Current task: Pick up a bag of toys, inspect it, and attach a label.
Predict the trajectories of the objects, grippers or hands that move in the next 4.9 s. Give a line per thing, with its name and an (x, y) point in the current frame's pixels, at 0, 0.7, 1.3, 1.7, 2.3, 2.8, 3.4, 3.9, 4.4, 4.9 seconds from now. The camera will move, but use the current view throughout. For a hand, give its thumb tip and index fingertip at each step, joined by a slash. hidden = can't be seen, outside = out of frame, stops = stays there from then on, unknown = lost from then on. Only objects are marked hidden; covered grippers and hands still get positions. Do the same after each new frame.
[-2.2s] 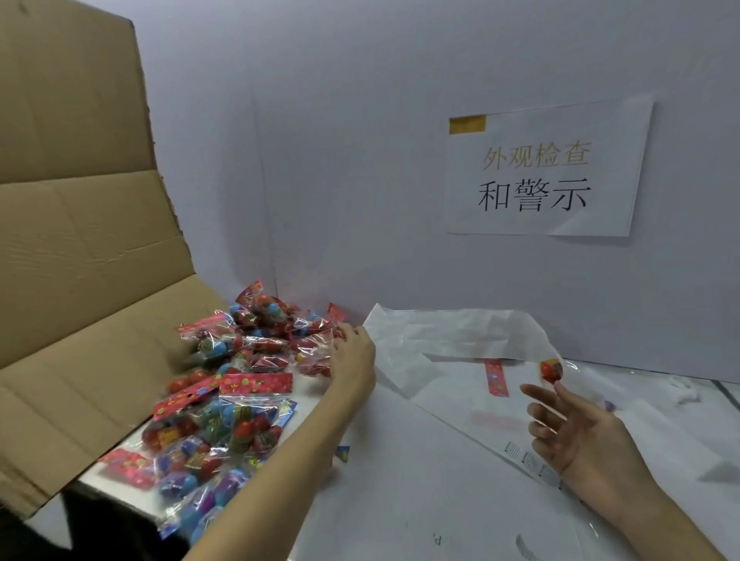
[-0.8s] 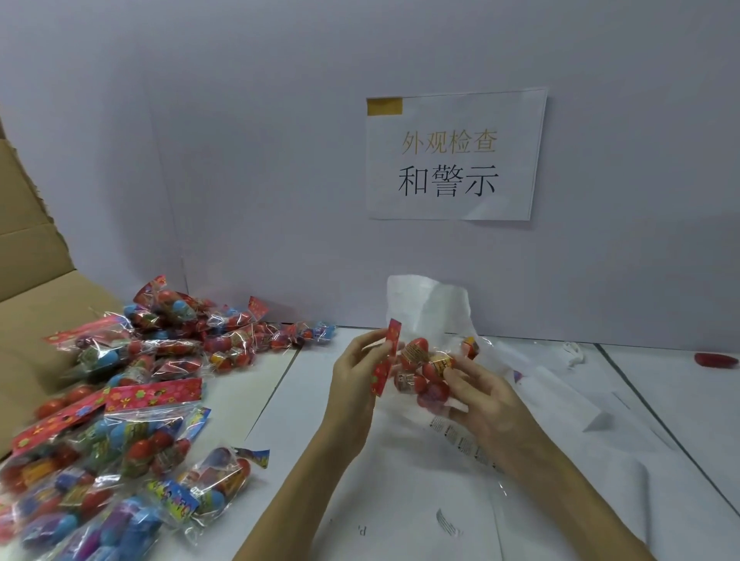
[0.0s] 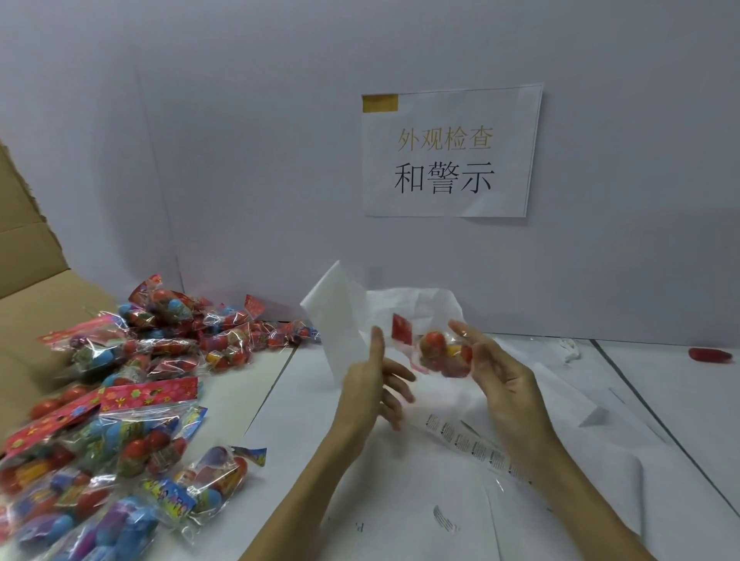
small bag of toy eggs with red header: (437, 350) (420, 391) (412, 362) (414, 366) (416, 380) (422, 358) (420, 363) (386, 332) (403, 354) (399, 352)
left hand: (381, 329)/(411, 375) (396, 341)/(426, 357) (359, 321)/(402, 346) (426, 377)/(400, 332) (394, 340)/(410, 345) (425, 379)/(405, 328) (412, 382)/(419, 342) (396, 363)/(415, 358) (429, 413)/(432, 401) (429, 401)/(423, 399)
right hand: (473, 345)/(449, 326) (455, 364)/(440, 361) (435, 376)/(436, 350) (459, 353)/(446, 340) (450, 369)/(437, 370) (451, 371)/(455, 365) (436, 379)/(439, 372) (427, 422)/(424, 399) (427, 426)/(429, 412) (430, 419)/(432, 408)

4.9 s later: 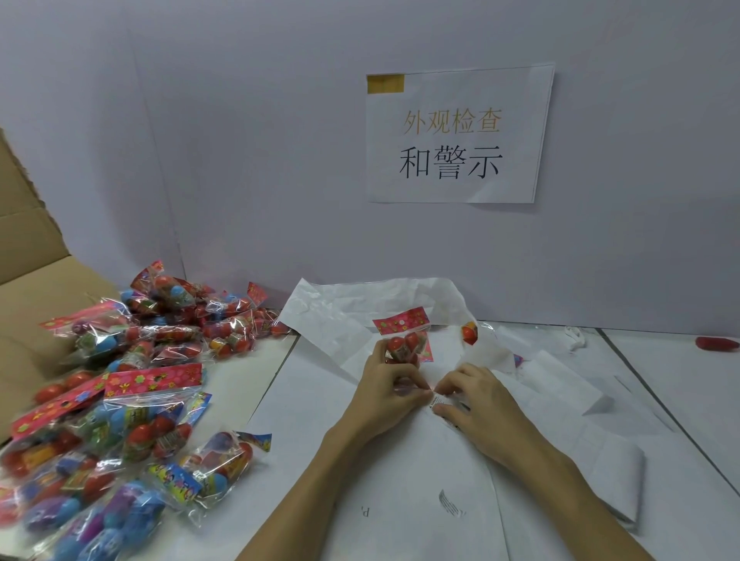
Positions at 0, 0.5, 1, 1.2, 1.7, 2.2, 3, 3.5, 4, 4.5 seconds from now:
small bag of toy eggs with red header: (404, 339) (405, 341) (405, 342) (405, 342) (407, 343) (396, 336) (422, 338) (420, 339) (428, 338) (401, 361)
small white label sticker: hidden hidden hidden hidden (435, 398) (456, 349) (441, 360) (440, 361) (442, 359) (423, 376)
strip of white labels: hidden (455, 416) (446, 413) (444, 410) (446, 413) (473, 431) stops
left hand: (434, 388)/(427, 386) (429, 380)/(426, 378) (429, 380)/(425, 378) (430, 380)/(425, 379) (427, 378)/(425, 382) (416, 345)/(411, 315) (436, 353)/(431, 315) (438, 354)/(429, 316) (440, 355)/(417, 302) (391, 328)/(380, 322)
right hand: (434, 406)/(437, 395) (445, 397)/(438, 391) (443, 400)/(435, 396) (438, 398)/(440, 383) (435, 388)/(437, 390) (462, 349)/(461, 344) (448, 359)/(452, 350) (444, 359)/(456, 340) (450, 348)/(438, 364) (437, 360)/(424, 377)

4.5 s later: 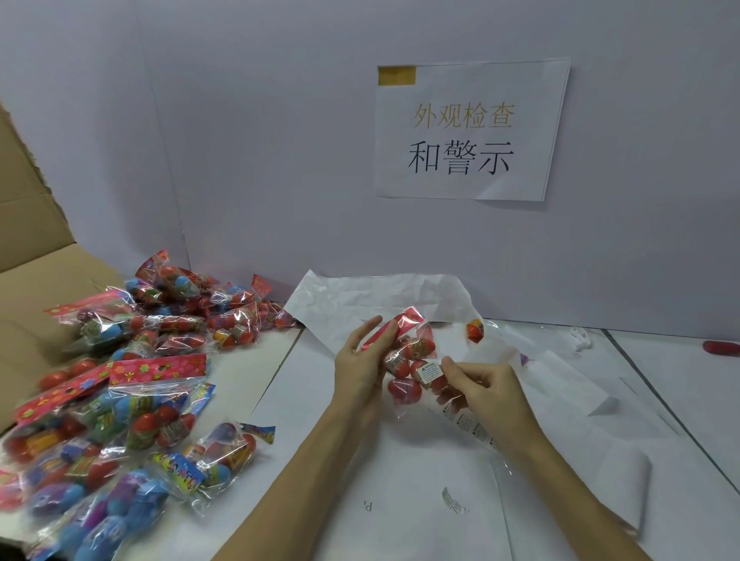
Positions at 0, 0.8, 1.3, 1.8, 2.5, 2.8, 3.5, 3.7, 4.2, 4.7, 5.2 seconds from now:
small bag of toy eggs with red header: (407, 356) (469, 365) (444, 334) (413, 352) hidden hidden hidden hidden hidden hidden hidden
small bag of toy eggs with blue header: (223, 455) (223, 455) (223, 455) (223, 455) (223, 455) (223, 455) (239, 427) (313, 374) (370, 367) (431, 359) (428, 354)
small white label sticker: (429, 372) (455, 396) hidden hidden hidden hidden hidden hidden hidden hidden hidden
left hand: (398, 323)/(386, 317) (448, 349)/(458, 350) (426, 331)/(443, 334) (407, 329)/(413, 340) (382, 325)/(407, 354) (406, 350)/(399, 359) (304, 379)/(309, 372) (375, 349)/(383, 336) (402, 344)/(425, 322) (416, 328)/(407, 304) (414, 326)/(404, 314)
right hand: (444, 357)/(430, 374) (488, 334)/(475, 331) (450, 348)/(451, 328) (438, 362)/(427, 362) (615, 313)/(573, 290) (477, 342)/(440, 352) (460, 354)/(425, 366) (461, 356)/(428, 362) (452, 368)/(428, 351) (462, 352)/(449, 342) (465, 341)/(449, 338)

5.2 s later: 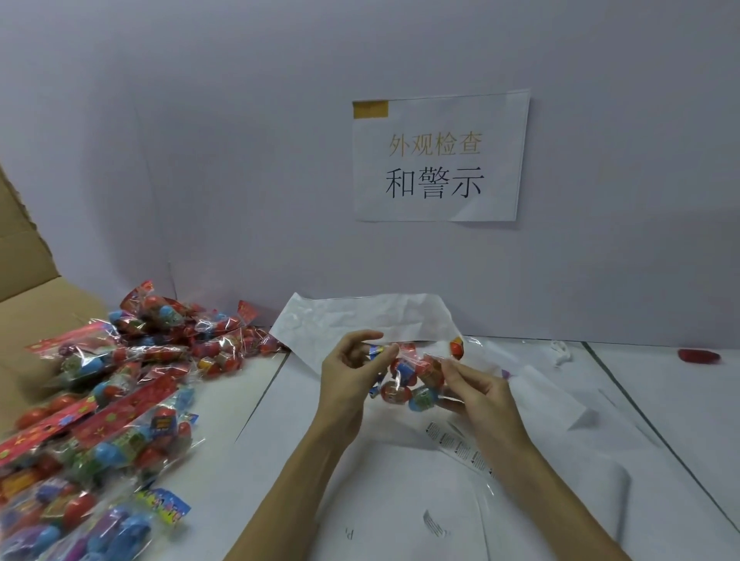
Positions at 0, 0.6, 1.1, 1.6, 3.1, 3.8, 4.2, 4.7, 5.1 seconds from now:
small bag of toy eggs with blue header: (405, 376) (419, 368) (419, 370) (422, 386) (403, 384) (407, 391) (423, 386) (407, 407) (416, 360)
left hand: (393, 348)/(383, 337) (374, 332)/(380, 336) (412, 367)/(412, 353) (398, 354)/(406, 358) (388, 348)/(387, 347) (393, 344)/(394, 361) (401, 343)/(401, 334) (420, 358)/(417, 346) (424, 363)/(421, 352)
right hand: (443, 361)/(427, 358) (459, 359)/(443, 352) (449, 358)/(448, 336) (444, 363)/(431, 364) (431, 379)/(425, 367) (439, 377)/(436, 361) (447, 365)/(438, 369) (422, 382)/(413, 387) (447, 363)/(427, 371)

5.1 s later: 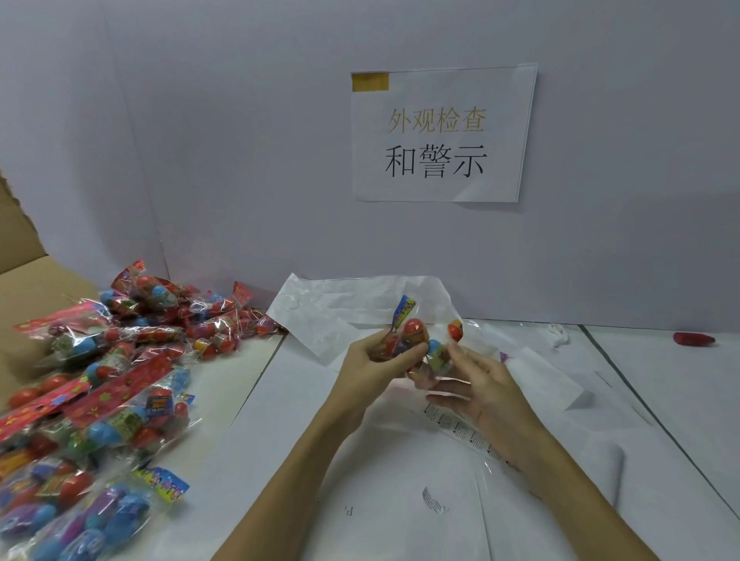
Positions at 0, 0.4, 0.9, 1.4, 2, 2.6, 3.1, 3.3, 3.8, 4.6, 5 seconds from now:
small bag of toy eggs with blue header: (416, 341) (426, 337) (388, 331) (406, 339) (407, 348) (406, 345) (409, 348) (409, 348) (406, 347) (404, 346) (396, 341)
strip of white labels: (466, 433) (466, 433) (466, 433) (466, 433) (457, 430) (457, 430) (452, 429) (451, 427) (449, 426) (444, 423) (471, 439)
left hand: (424, 344)/(420, 333) (437, 349)/(411, 316) (396, 336)/(387, 328) (420, 381)/(425, 376) (423, 388)/(421, 384) (422, 382)/(416, 381) (424, 385)/(420, 383) (421, 381)/(420, 381) (418, 377)/(418, 380) (416, 373)/(420, 379) (406, 350)/(418, 344)
right hand: (447, 345)/(426, 353) (452, 350)/(432, 351) (434, 366)/(421, 354) (431, 416)/(426, 391) (431, 406)/(425, 391) (432, 392)/(428, 387) (428, 396)/(430, 387) (430, 397)/(430, 388) (428, 390)/(428, 382) (426, 391)/(425, 388) (454, 358)/(454, 355)

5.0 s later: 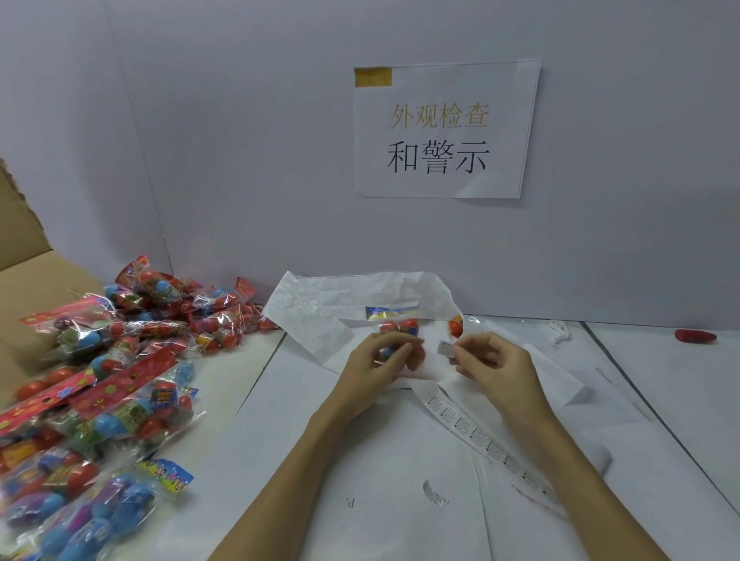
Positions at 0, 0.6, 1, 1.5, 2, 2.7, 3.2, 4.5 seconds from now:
small bag of toy eggs with blue header: (398, 335) (404, 319) (413, 324) (412, 324) (409, 323) (406, 370) (398, 345) (399, 380)
small white label sticker: (446, 349) (436, 341) (434, 348) (434, 348) (433, 345) (431, 358) hidden hidden
left hand: (407, 344)/(420, 339) (409, 329)/(425, 316) (429, 331)/(436, 316) (430, 340)/(436, 319) (435, 339)/(381, 274) (382, 309)/(385, 315) (418, 334)/(390, 315) (407, 326)/(408, 331)
right hand: (455, 353)/(456, 350) (448, 338)/(458, 312) (445, 344)/(456, 316) (441, 345)/(454, 319) (444, 336)/(443, 331) (441, 346)/(434, 350) (441, 340)/(438, 322) (424, 357)/(415, 349)

